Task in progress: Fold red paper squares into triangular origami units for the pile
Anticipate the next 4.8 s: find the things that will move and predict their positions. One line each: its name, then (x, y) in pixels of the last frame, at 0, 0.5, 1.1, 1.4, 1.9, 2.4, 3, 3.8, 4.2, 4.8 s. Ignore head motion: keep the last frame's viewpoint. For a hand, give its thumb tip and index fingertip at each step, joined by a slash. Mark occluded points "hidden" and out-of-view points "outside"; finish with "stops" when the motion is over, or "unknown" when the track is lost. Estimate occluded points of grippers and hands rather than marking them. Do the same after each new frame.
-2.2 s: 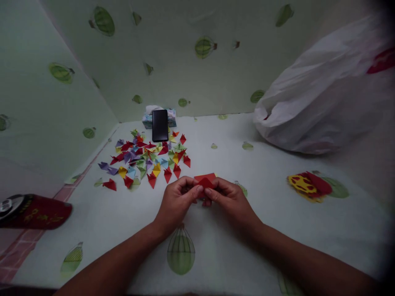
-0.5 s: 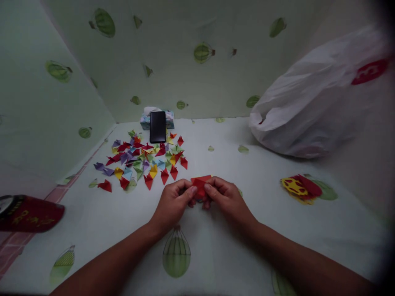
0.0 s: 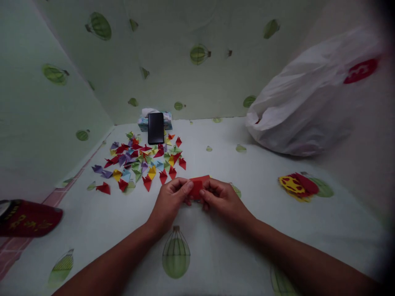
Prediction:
left hand: (195, 183)/(194, 189) (194, 183)/(191, 188) (194, 183)/(193, 185) (195, 185)/(192, 184) (198, 186)/(193, 183) stops
right hand: (197, 191)/(204, 198) (200, 186)/(198, 190) (200, 189)/(198, 192) (200, 188)/(203, 196) (200, 189)/(203, 198) (200, 188)/(203, 197) (200, 188)/(204, 197) (199, 190)/(206, 198) (198, 192)/(207, 200) (200, 186)/(204, 201)

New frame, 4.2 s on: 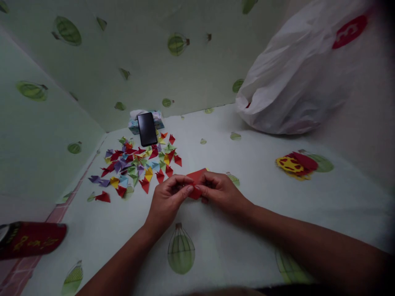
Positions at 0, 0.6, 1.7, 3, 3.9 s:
left hand: (194, 186)/(192, 182) (191, 185)/(188, 184) (195, 186)/(191, 193) (193, 184)/(193, 193) (199, 193)/(192, 200)

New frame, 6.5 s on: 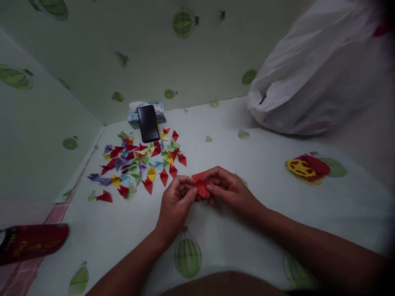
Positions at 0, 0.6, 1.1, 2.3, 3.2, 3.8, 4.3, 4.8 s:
right hand: (205, 187)/(204, 182) (204, 187)/(204, 182) (205, 187)/(204, 182) (205, 187)/(203, 183) (206, 182)/(204, 181) (202, 192)/(199, 184) (202, 188)/(207, 190) (203, 189)/(206, 192)

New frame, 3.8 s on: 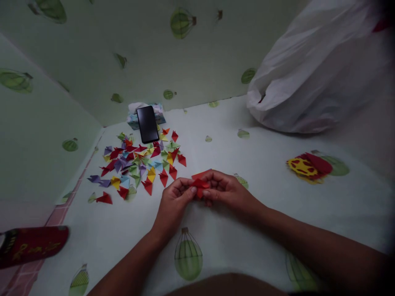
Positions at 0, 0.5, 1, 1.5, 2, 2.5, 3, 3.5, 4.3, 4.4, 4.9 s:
left hand: (197, 185)/(196, 184) (201, 188)/(198, 189) (200, 187)/(198, 190) (198, 186)/(197, 189) (198, 186)/(195, 187) (203, 190)/(202, 187) (204, 195)/(205, 192) (203, 193)/(203, 190) (201, 191)/(205, 192) stops
right hand: (201, 192)/(199, 184) (202, 188)/(207, 190) (203, 190)/(206, 192) (202, 192)/(204, 191) (202, 191)/(205, 187) (206, 185)/(207, 182) (205, 187)/(207, 191) (206, 186)/(211, 192) (206, 187)/(211, 194) (206, 187)/(211, 194) (208, 180)/(210, 187)

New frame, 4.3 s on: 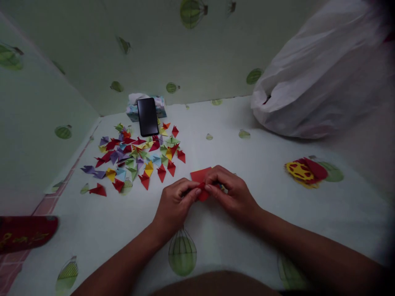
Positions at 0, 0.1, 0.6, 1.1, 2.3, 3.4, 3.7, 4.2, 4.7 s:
left hand: (200, 189)/(204, 190) (200, 188)/(204, 189) (200, 187)/(202, 191) (200, 187)/(200, 192) (203, 192)/(205, 197) (198, 185)/(197, 184) (199, 188)/(196, 185) (198, 188)/(199, 179) (198, 185)/(196, 186)
right hand: (206, 185)/(211, 192) (206, 185)/(211, 192) (208, 178)/(210, 185) (202, 187)/(206, 191) (205, 186)/(212, 195) (204, 184)/(205, 181) (204, 188)/(208, 185) (209, 182)/(210, 182) (201, 188)/(203, 188)

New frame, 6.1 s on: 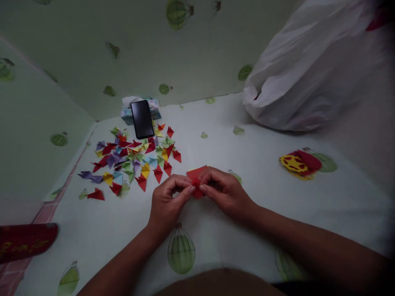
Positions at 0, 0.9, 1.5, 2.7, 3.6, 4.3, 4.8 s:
left hand: (194, 187)/(192, 190) (195, 189)/(192, 195) (193, 186)/(187, 191) (189, 180)/(194, 181) (192, 183)/(190, 189) (194, 184)/(191, 193) (194, 186)/(190, 196)
right hand: (199, 186)/(204, 192) (201, 188)/(206, 196) (203, 178)/(205, 186) (202, 179)/(207, 190) (205, 171)/(203, 183) (202, 178)/(207, 190) (199, 183)/(206, 194)

